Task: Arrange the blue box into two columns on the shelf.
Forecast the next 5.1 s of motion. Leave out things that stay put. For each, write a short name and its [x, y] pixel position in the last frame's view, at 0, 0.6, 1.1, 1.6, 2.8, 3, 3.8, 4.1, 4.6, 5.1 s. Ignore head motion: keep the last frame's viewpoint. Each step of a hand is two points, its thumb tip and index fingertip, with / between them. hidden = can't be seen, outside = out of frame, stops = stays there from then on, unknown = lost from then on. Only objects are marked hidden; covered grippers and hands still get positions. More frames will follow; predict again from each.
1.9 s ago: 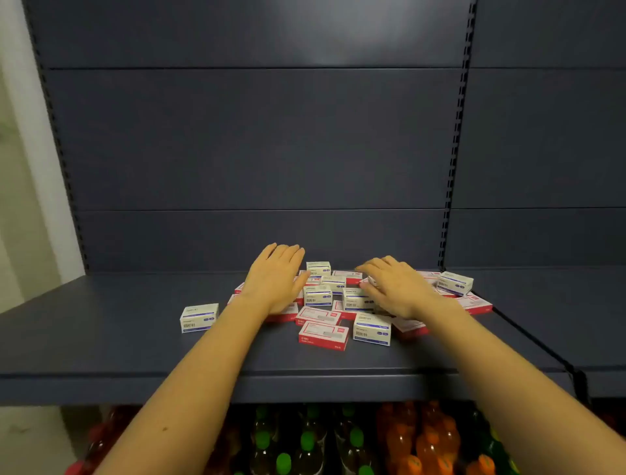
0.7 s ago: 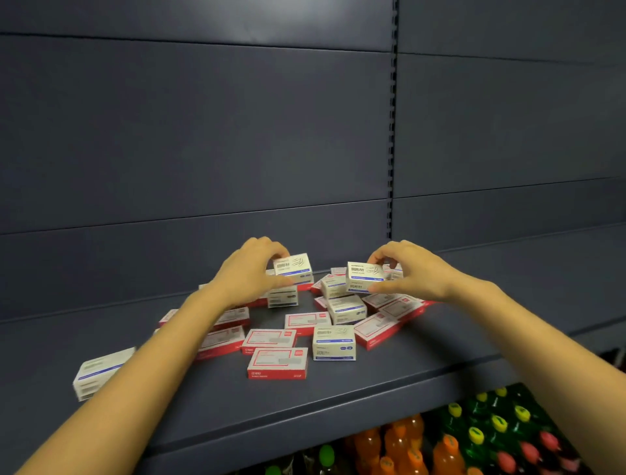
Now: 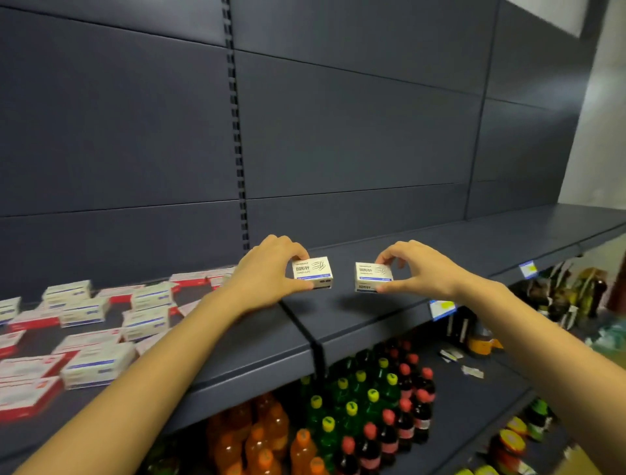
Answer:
white and blue box: [313, 272] [402, 277] [395, 278] stops
white and blue box: [373, 277] [445, 271] [425, 265] [417, 272] stops
red and white box: [216, 317] [216, 317] [216, 317] [216, 317] [216, 317] [218, 315] [229, 290] [314, 266] [460, 257] [500, 249]
red and white box: [253, 298] [253, 298] [253, 298] [253, 298] [251, 299] [260, 300] [305, 281] [374, 262] [507, 254] [556, 246]
left hand: [316, 279]/[311, 256] [411, 280]/[394, 264] [403, 277]/[387, 265] [349, 266]/[333, 261] [195, 311]/[186, 307] [223, 315]/[202, 307] [237, 296]/[220, 277] [322, 274]/[309, 255] [471, 264]/[455, 248] [507, 253]/[488, 241]
right hand: [374, 288]/[373, 267] [452, 277]/[444, 259] [432, 269]/[423, 256] [402, 260]/[384, 247] [254, 303]/[252, 286] [263, 304]/[268, 287] [308, 287]/[310, 267] [376, 268]/[374, 249] [510, 259]/[500, 245] [556, 251]/[548, 239]

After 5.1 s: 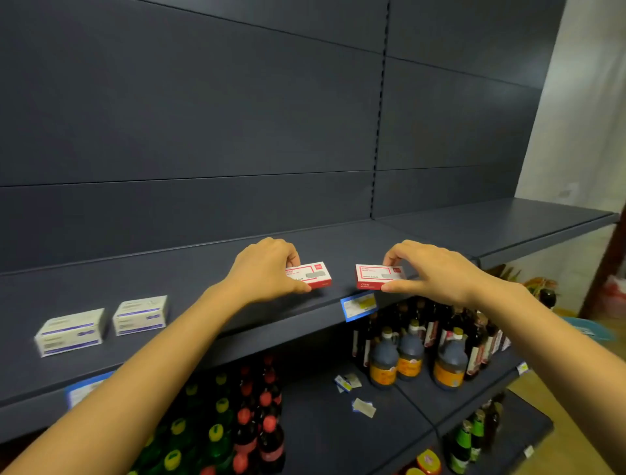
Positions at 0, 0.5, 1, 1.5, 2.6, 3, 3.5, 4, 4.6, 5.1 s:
red and white box: [309, 275] [332, 272] stops
red and white box: [379, 276] [377, 263] [362, 264] stops
red and white box: outside outside outside outside outside outside outside outside outside [63, 327]
red and white box: outside outside outside outside outside outside outside outside outside [192, 340]
left hand: [312, 284]/[296, 263] [335, 277]/[319, 266] [293, 248]/[281, 242] [206, 301]/[182, 292] unknown
right hand: [379, 284]/[382, 263] [378, 265]/[378, 250] [355, 258]/[343, 242] [262, 278]/[233, 257] outside outside outside outside outside [187, 357]/[215, 313]

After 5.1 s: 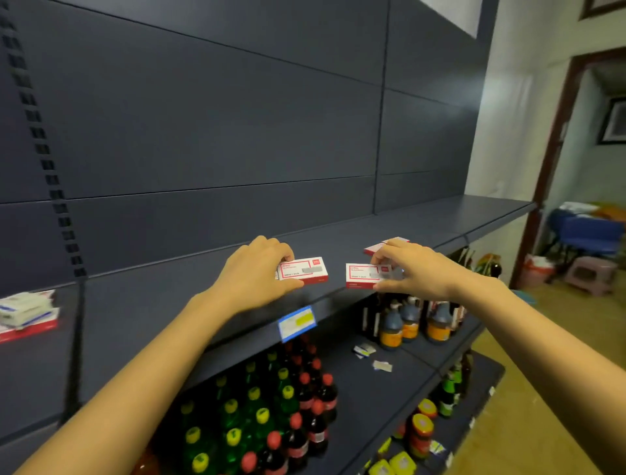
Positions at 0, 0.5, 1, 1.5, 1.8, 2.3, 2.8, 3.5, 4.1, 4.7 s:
red and white box: [302, 270] [384, 252] [378, 238] [383, 242] stops
red and white box: [367, 275] [444, 257] [422, 232] [397, 232] stops
left hand: [305, 275]/[296, 254] [388, 255]/[370, 244] [382, 240]/[364, 234] [388, 240]/[368, 239] [367, 225]/[349, 226] [339, 244]/[316, 243] [255, 348]/[214, 369] outside outside outside
right hand: [369, 283]/[368, 261] [446, 264]/[440, 246] [425, 236]/[419, 226] [402, 236]/[393, 229] [396, 229]/[379, 214] [367, 242]/[345, 233] [286, 301]/[249, 289] outside outside outside

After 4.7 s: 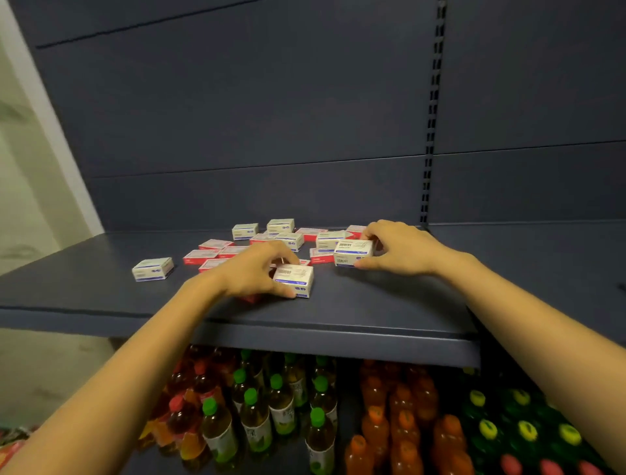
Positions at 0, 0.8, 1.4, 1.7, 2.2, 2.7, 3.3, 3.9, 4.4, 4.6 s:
white and blue box: [293, 280] [591, 264] outside stops
white and blue box: [353, 252] outside outside outside stops
white and blue box: [333, 240] [333, 240] [333, 240] [333, 240] [333, 240] [333, 240] [330, 240] [397, 226] [611, 239] outside
white and blue box: [410, 238] [410, 238] [410, 238] [410, 238] [410, 238] [409, 236] [386, 237] [454, 233] outside outside
left hand: [295, 293]/[300, 267] [614, 290]/[587, 254] outside outside [457, 269]/[444, 259] [331, 247]/[326, 241] [326, 248]/[324, 223] [400, 243]/[393, 220] [625, 256]/[603, 228] outside
right hand: [352, 261]/[360, 243] outside outside outside [543, 260]/[519, 241] [402, 245]/[425, 226] [387, 247]/[390, 226] [457, 246]/[459, 223] outside outside

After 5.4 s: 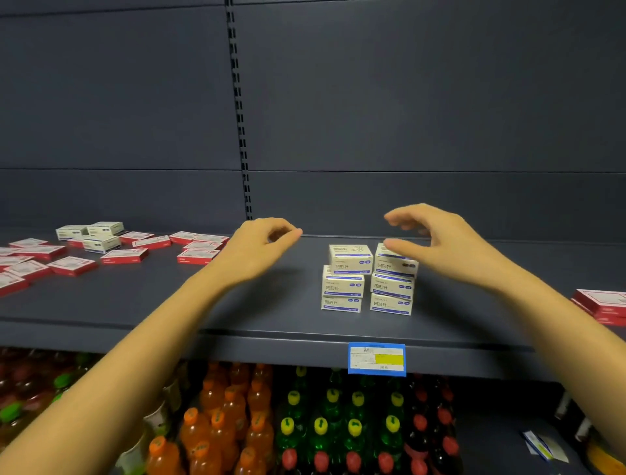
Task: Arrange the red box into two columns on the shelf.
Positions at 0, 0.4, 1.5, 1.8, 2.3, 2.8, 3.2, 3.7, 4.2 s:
red and white box: [202, 246] [202, 246] [202, 246] [205, 248] [208, 250] [215, 194] [394, 244] [601, 289] [617, 280]
red and white box: [197, 257] [197, 257] [197, 252] [202, 247] [207, 246] [260, 229] [520, 292] outside outside
left hand: [300, 228]/[301, 234] [179, 237]/[182, 240] [150, 235]/[155, 237] [191, 249]/[194, 240] [199, 254]/[199, 243] [210, 205]/[215, 188] [393, 258]/[390, 230] [606, 300]/[580, 271] [614, 288]/[588, 267]
right hand: [383, 241]/[381, 214] [266, 229]/[259, 211] [194, 256]/[209, 240] [199, 252]/[216, 234] [207, 253]/[224, 235] [265, 241]/[280, 217] [521, 308]/[526, 269] outside outside

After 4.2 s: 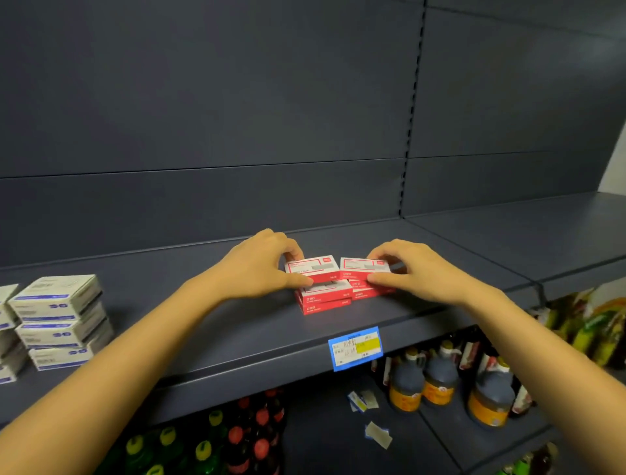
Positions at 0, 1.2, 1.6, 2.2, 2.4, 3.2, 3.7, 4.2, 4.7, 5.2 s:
red and white box: outside outside outside outside outside outside outside outside outside [113, 367]
red and white box: hidden outside outside outside outside outside outside outside outside [237, 457]
left hand: [314, 277]/[305, 257] outside unknown
right hand: [367, 277]/[365, 263] [155, 333]/[121, 302] outside outside outside outside outside outside outside outside/[286, 399]

